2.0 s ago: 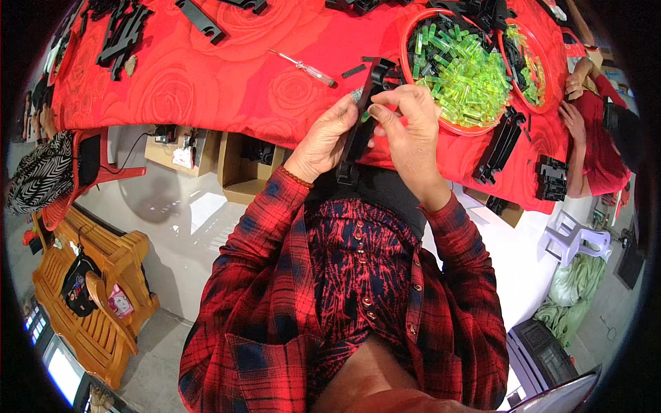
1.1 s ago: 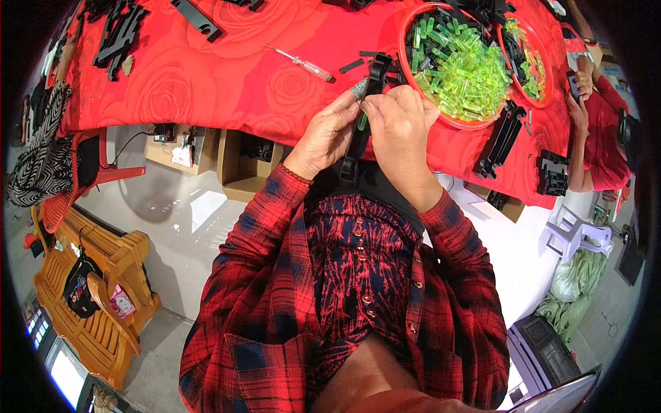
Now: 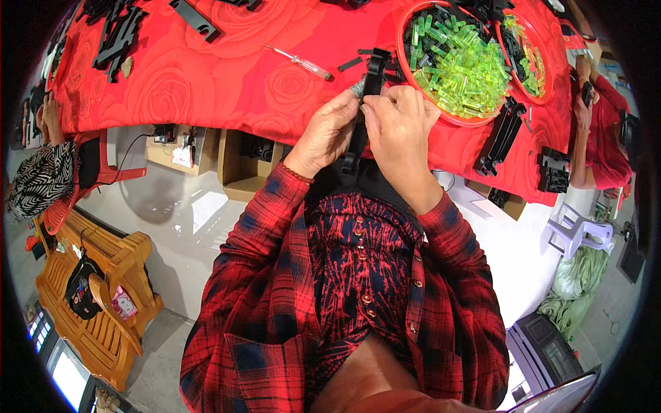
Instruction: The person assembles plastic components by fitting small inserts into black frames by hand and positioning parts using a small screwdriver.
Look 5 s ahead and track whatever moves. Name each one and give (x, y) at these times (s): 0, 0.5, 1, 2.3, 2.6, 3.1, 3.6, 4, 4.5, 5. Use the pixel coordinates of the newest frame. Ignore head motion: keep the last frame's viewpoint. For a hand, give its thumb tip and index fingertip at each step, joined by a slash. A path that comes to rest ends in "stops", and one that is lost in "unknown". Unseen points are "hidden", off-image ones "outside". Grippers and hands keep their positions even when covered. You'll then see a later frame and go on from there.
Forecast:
long black plastic frame: (364, 114) (366, 114) (365, 113) (364, 111) (365, 112) (360, 113) (372, 125) (373, 128) (358, 131) (357, 144)
green translucent vial insert: hidden (365, 117) (362, 117) hidden hidden (358, 112) hidden hidden hidden (349, 155)
left hand: (356, 101)/(370, 85) (356, 100)/(369, 85) (355, 102)/(368, 86) (357, 102)/(375, 85) (358, 103)/(375, 87) (347, 101)/(375, 89) (362, 112)/(385, 99) (366, 116)/(378, 98) (351, 112)/(360, 94) (349, 137)/(374, 152)
right hand: (368, 111)/(370, 101) (374, 105)/(375, 99) (371, 109)/(370, 98) (365, 117)/(383, 90) (368, 119)/(386, 89) (374, 141)/(388, 98) (372, 129)/(392, 96) (366, 131)/(378, 116) (414, 132)/(414, 116) (379, 132)/(390, 114)

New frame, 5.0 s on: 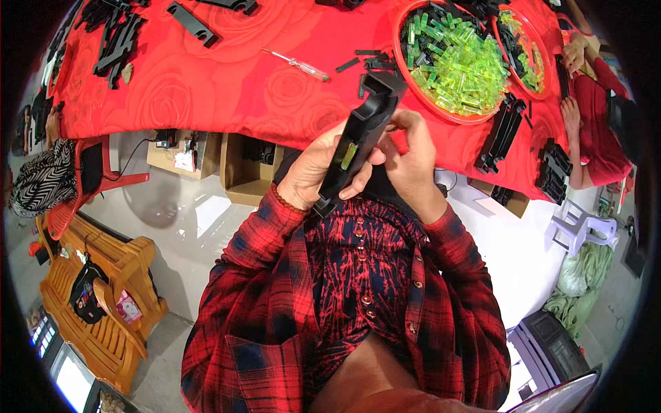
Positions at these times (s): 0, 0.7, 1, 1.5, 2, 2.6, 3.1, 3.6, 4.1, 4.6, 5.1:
long black plastic frame: (355, 145) (384, 171) (375, 142) (365, 128) (363, 129) (348, 124) (350, 124) (355, 126) (366, 135) (363, 137) (348, 125)
green translucent vial insert: (348, 156) (363, 146) (369, 142) (362, 129) hidden hidden (348, 124) (355, 126) (352, 125) (349, 125) (347, 125)
left hand: (348, 138)/(373, 152) (368, 148)/(389, 126) (359, 122)/(382, 111) (346, 112)/(373, 108) (346, 114)/(361, 103) (336, 111)/(341, 93) (333, 109)/(362, 103) (334, 110)/(359, 108) (353, 119)/(361, 98) (346, 127)/(344, 101) (329, 115)/(358, 116)
right hand: (378, 132)/(388, 114) (376, 131)/(382, 105) (416, 113)/(423, 95) (391, 140)/(392, 111) (372, 155)/(360, 123) (359, 159)/(346, 128) (399, 130)/(398, 105) (396, 128)/(392, 106) (366, 132)/(365, 118) (356, 133)/(357, 122) (359, 134)/(359, 106)

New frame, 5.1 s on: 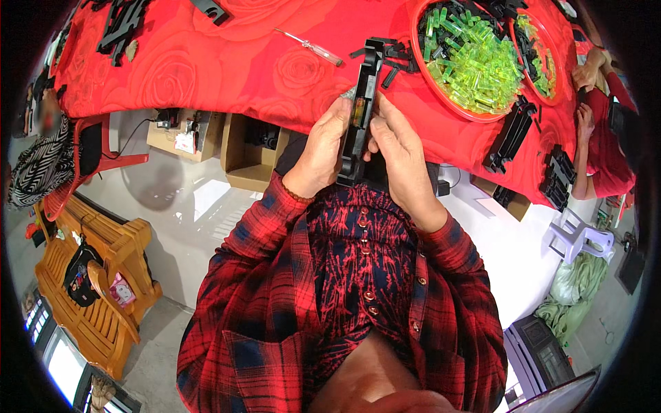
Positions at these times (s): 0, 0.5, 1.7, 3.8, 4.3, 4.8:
long black plastic frame: (359, 113) (360, 109) (356, 114) (354, 80) (369, 73) (373, 76)
small flat black strip: (389, 77) (389, 77) (389, 77) (390, 92) (394, 97) (403, 98)
left hand: (341, 100)/(371, 104) (339, 95)/(366, 99) (333, 137)/(322, 117) (350, 105)/(340, 71) (356, 94)/(354, 65) (365, 99)/(364, 65)
right hand: (372, 122)/(372, 93) (380, 123)/(380, 104) (363, 155)/(368, 140) (400, 96)/(398, 85) (394, 103)/(401, 91) (419, 99)/(407, 90)

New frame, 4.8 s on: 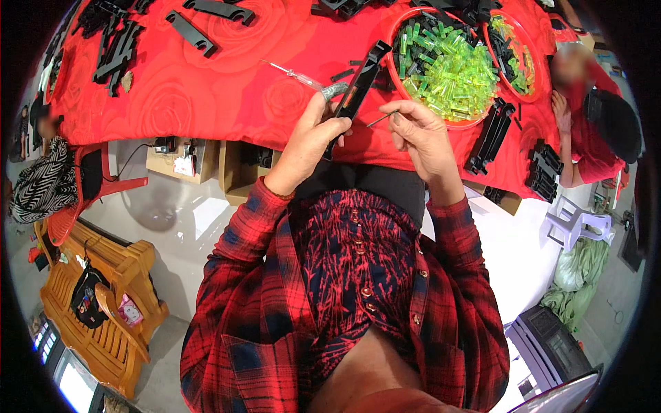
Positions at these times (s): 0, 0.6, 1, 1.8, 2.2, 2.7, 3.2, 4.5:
long black plastic frame: (353, 99) (355, 107) (359, 112) (383, 126) (387, 129) (389, 130) (389, 134) (368, 124)
small flat black strip: (380, 119) (380, 121) (384, 117) (384, 123) (384, 129) (385, 133) (385, 135) (383, 126)
left hand: (346, 122)/(344, 89) (348, 131)/(348, 95) (352, 135)/(351, 97) (369, 146)/(374, 114) (372, 147)/(380, 117) (376, 149)/(383, 127) (385, 144)/(388, 146) (362, 137)/(374, 130)
right hand: (395, 118)/(384, 110) (394, 129)/(384, 113) (397, 121)/(390, 111) (401, 112)/(403, 111) (396, 117)/(400, 120) (396, 118)/(400, 120) (395, 122)/(399, 122) (391, 126)/(397, 112)

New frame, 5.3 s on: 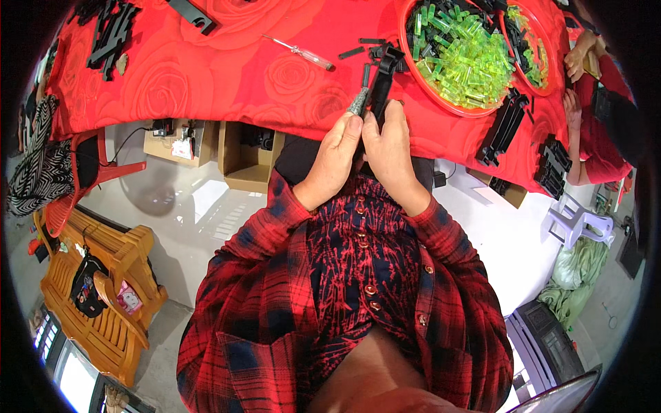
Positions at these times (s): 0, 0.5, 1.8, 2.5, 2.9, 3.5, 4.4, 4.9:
long black plastic frame: (374, 114) (369, 113) (368, 109) (376, 119) (380, 121) (379, 124) (387, 125) (387, 123)
small flat black strip: (394, 108) (394, 108) (383, 110) (375, 121) (377, 122) (377, 125) (384, 127) (387, 123)
left hand: (354, 118)/(371, 117) (350, 115)/(366, 117) (347, 111)/(372, 108) (357, 118)/(378, 121) (359, 119)/(381, 119) (355, 111)/(381, 135) (379, 141)/(382, 114) (377, 139)/(385, 124)
right hand: (366, 117)/(375, 115) (359, 119)/(371, 117) (402, 95)/(406, 96) (389, 107)/(396, 110) (389, 104)/(395, 109) (389, 105)/(396, 110) (396, 112)/(401, 116) (415, 107)/(427, 82)

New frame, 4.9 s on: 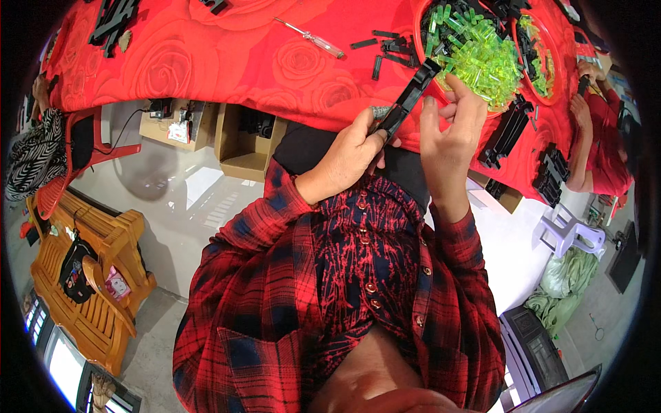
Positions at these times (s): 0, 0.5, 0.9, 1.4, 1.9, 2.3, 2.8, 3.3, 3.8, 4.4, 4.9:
left hand: (384, 133)/(392, 118) (380, 134)/(376, 102) (383, 131)/(391, 123) (383, 125)/(391, 125) (383, 131)/(385, 125) (384, 127)/(383, 128) (381, 133)/(381, 137) (388, 131)/(385, 141) (390, 130)/(387, 142) (389, 132)/(389, 145) (394, 129)/(393, 131)
right hand: (426, 104)/(440, 79) (387, 109)/(401, 90) (386, 110)/(402, 90) (386, 116)/(400, 94) (391, 111)/(398, 96) (396, 106)/(400, 92) (424, 86)/(421, 75) (423, 89)/(422, 78) (425, 92)/(423, 78) (423, 98)/(425, 81) (429, 99)/(435, 87)

